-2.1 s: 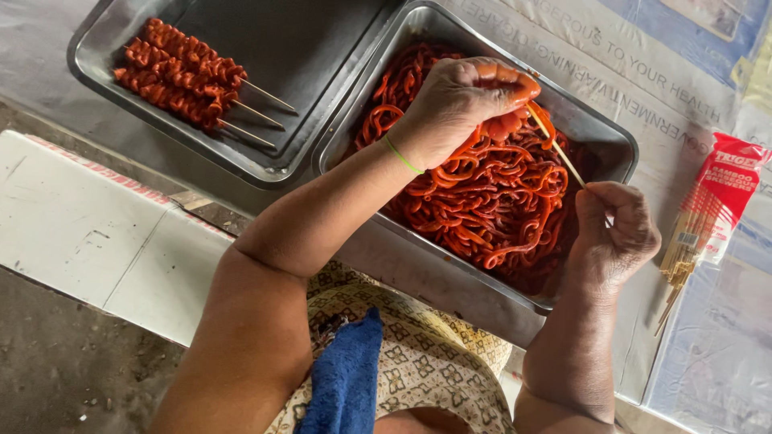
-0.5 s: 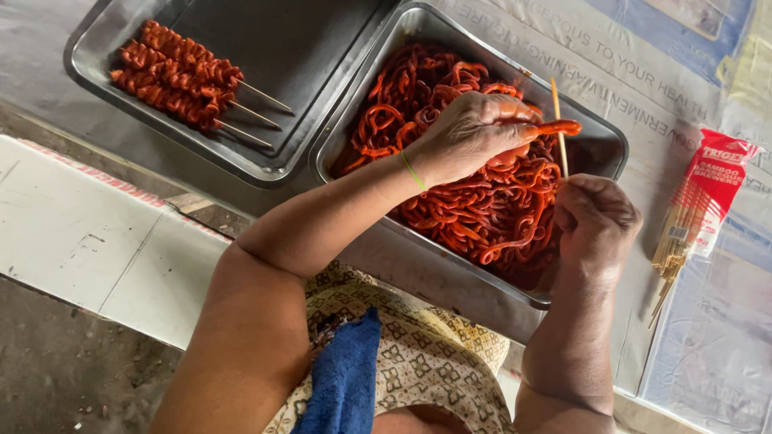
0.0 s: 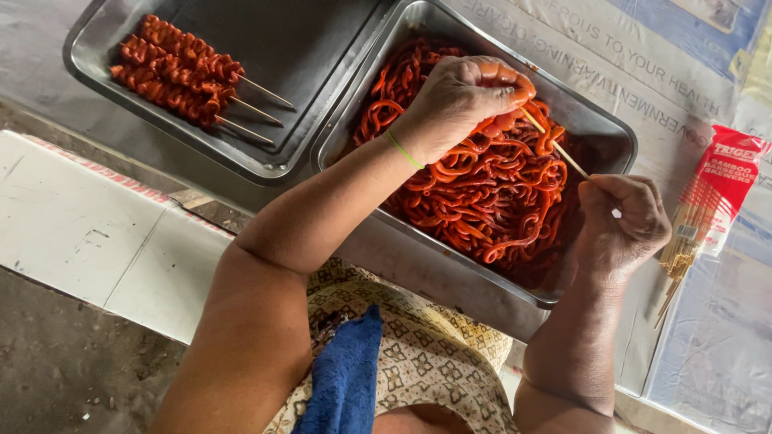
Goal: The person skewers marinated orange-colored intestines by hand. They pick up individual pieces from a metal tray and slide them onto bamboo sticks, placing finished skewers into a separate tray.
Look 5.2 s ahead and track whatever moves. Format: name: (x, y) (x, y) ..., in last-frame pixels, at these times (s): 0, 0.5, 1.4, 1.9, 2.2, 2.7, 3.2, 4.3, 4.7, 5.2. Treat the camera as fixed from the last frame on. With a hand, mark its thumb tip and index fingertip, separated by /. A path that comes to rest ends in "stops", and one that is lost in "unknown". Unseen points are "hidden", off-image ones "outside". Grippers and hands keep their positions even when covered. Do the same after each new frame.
bamboo skewer: (557, 146) (564, 146) (557, 139) (554, 133) (552, 132) (561, 139) (562, 143) (558, 132) stops
left hand: (527, 89)/(531, 95) (525, 84)/(529, 88) (524, 85)/(536, 84) (541, 111)/(548, 109) (542, 119)/(542, 129) (525, 92)/(534, 93) (520, 89)/(529, 83) (536, 101)/(545, 99) (538, 111)/(544, 108) (539, 122)/(538, 129)
right hand: (584, 190)/(596, 185) (598, 188)/(607, 186) (572, 186)/(585, 180) (569, 179)/(578, 180) (571, 182)/(572, 180) (592, 185)/(596, 183) (599, 189)/(601, 193) (578, 179)/(582, 182) (572, 183)/(576, 186) (574, 183)/(574, 186)

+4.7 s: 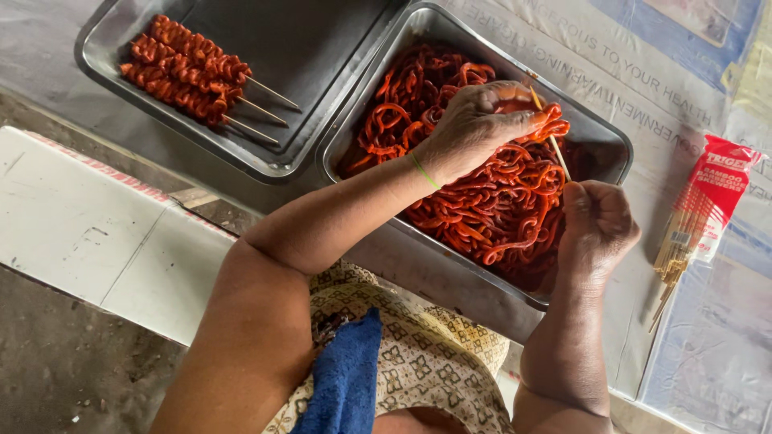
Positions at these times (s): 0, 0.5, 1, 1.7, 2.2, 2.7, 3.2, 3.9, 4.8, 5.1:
bamboo skewer: (551, 137) (555, 139) (564, 138) stops
left hand: (541, 115)/(548, 113) (542, 126)/(541, 133) (527, 90)/(537, 88) (530, 90)/(539, 82) (547, 112)/(554, 108) (533, 100)/(533, 102) (521, 81)/(528, 82) (538, 105)/(550, 99) (523, 85)/(530, 77) (524, 83)/(530, 75)
right hand: (573, 187)/(578, 190) (576, 188)/(576, 190) (585, 186)/(595, 187) (582, 186)/(593, 189) (586, 182)/(590, 187) (599, 187)/(605, 189) (596, 187)/(605, 194) (588, 181)/(595, 187) (596, 182)/(602, 190) (597, 179)/(602, 191)

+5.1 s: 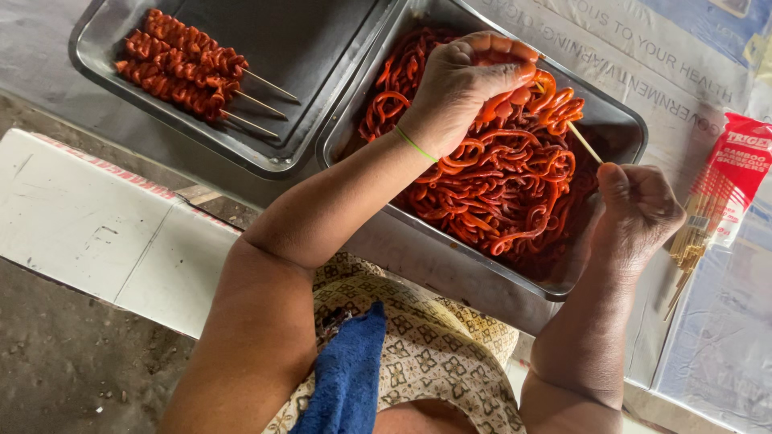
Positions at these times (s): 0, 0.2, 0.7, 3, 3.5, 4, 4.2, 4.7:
bamboo skewer: (571, 125) (569, 125) (564, 122) (693, 99) (649, 108) (567, 129) (577, 132) (559, 145)
orange marinated intestine strand: (556, 105) (554, 104) (554, 99) hidden (640, 124) (572, 142) (580, 141) (564, 143)
left hand: (523, 68)/(530, 59) (524, 68)/(531, 59) (535, 82)/(552, 77) unknown
right hand: (604, 167)/(610, 178) (604, 163)/(609, 177) (590, 166)/(590, 179) (674, 172)/(661, 196) (649, 170)/(643, 184) (596, 182)/(591, 185) (607, 182)/(606, 185) (597, 184)/(607, 189)

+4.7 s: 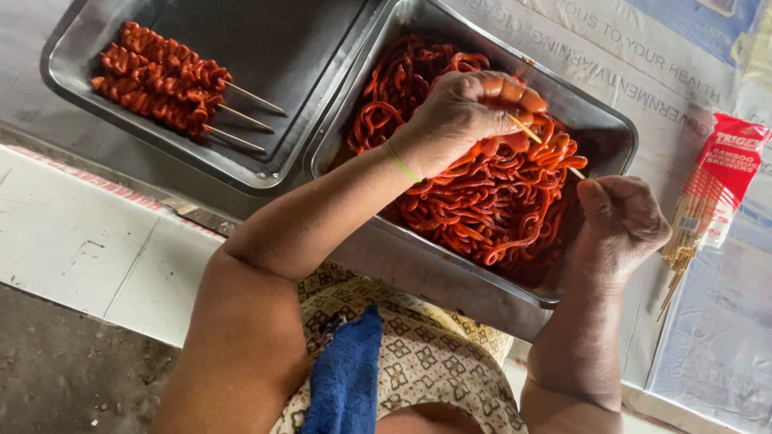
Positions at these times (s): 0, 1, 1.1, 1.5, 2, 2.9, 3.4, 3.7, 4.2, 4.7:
bamboo skewer: (548, 147) (563, 139) (561, 139) (554, 133) (574, 131) (562, 134) (550, 128) (551, 132) stops
orange marinated intestine strand: (551, 147) (563, 138) (561, 138) (554, 133) (573, 132) (559, 130) (549, 127) stops
left hand: (519, 112)/(536, 104) (515, 94)/(526, 83) (514, 92)/(526, 82) (524, 98)/(532, 93) (518, 111)/(527, 106) (513, 87)/(524, 79) (526, 107)/(530, 104) (512, 93)/(515, 96) (503, 79)/(513, 71) (512, 88)/(522, 82)
right hand: (586, 186)/(597, 190) (601, 182)/(608, 190) (596, 181)/(603, 189) (578, 177)/(584, 180) (598, 178)/(602, 179) (589, 178)/(602, 179) (582, 175)/(583, 172) (585, 178)/(594, 173) stops

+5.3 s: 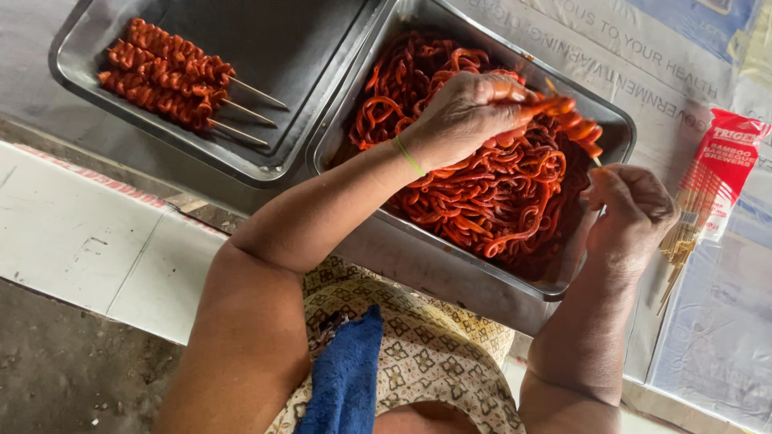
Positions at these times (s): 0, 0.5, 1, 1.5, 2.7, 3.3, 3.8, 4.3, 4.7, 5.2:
bamboo skewer: (575, 124) (562, 129) (560, 126) (557, 121) (560, 126) (547, 122) (552, 122) (538, 114) stops
orange marinated intestine strand: (574, 122) (555, 120) (554, 118) (554, 115) (552, 116) (542, 114) (548, 113) (536, 102) (539, 108) (548, 117)
left hand: (529, 107)/(539, 104) (510, 76)/(524, 66) (514, 72)/(526, 66) (530, 91)/(542, 87) (516, 78)/(527, 68) (531, 98)/(539, 84) (524, 82)/(541, 71) (547, 121)/(554, 112) (558, 158)/(559, 148) (530, 78)/(549, 66)
right hand: (604, 177)/(601, 175) (601, 176)/(607, 172) (595, 171)/(601, 174) (585, 171)/(589, 174) (592, 171)/(604, 173) (574, 172)/(575, 173) (576, 175)/(577, 175) (560, 180)/(558, 177) (557, 183)/(556, 182) (568, 182)/(565, 181)

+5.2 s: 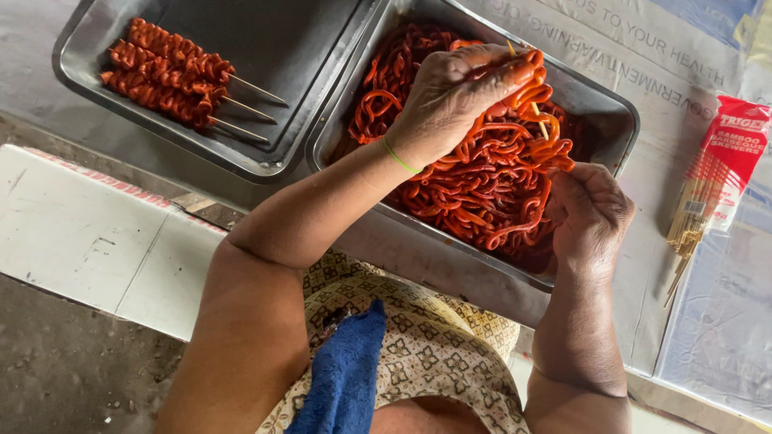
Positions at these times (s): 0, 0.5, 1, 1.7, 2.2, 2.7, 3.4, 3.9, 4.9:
bamboo skewer: (534, 106) (534, 109) (517, 114) (550, 108) (557, 123) (563, 123) (555, 117) (589, 103) (568, 122)
orange marinated intestine strand: (537, 110) (544, 131) (534, 132) (557, 130) (569, 137) (567, 132) (554, 123) (590, 118) (567, 126)
left hand: (516, 71)/(537, 58) (538, 104)/(549, 102) (537, 156)/(541, 140) (533, 129)/(540, 124) (512, 87)/(524, 86) (503, 69)/(512, 68) (499, 68)/(510, 60) (518, 97)/(525, 98) (505, 70)/(514, 61)
right hand: (564, 174)/(561, 173) (562, 176)/(559, 177) (559, 176)/(556, 174) (584, 176)/(582, 171) (605, 173)/(614, 169) (613, 171)/(619, 168) (586, 163)/(588, 162) (611, 167)/(618, 163) (609, 171)/(621, 173)

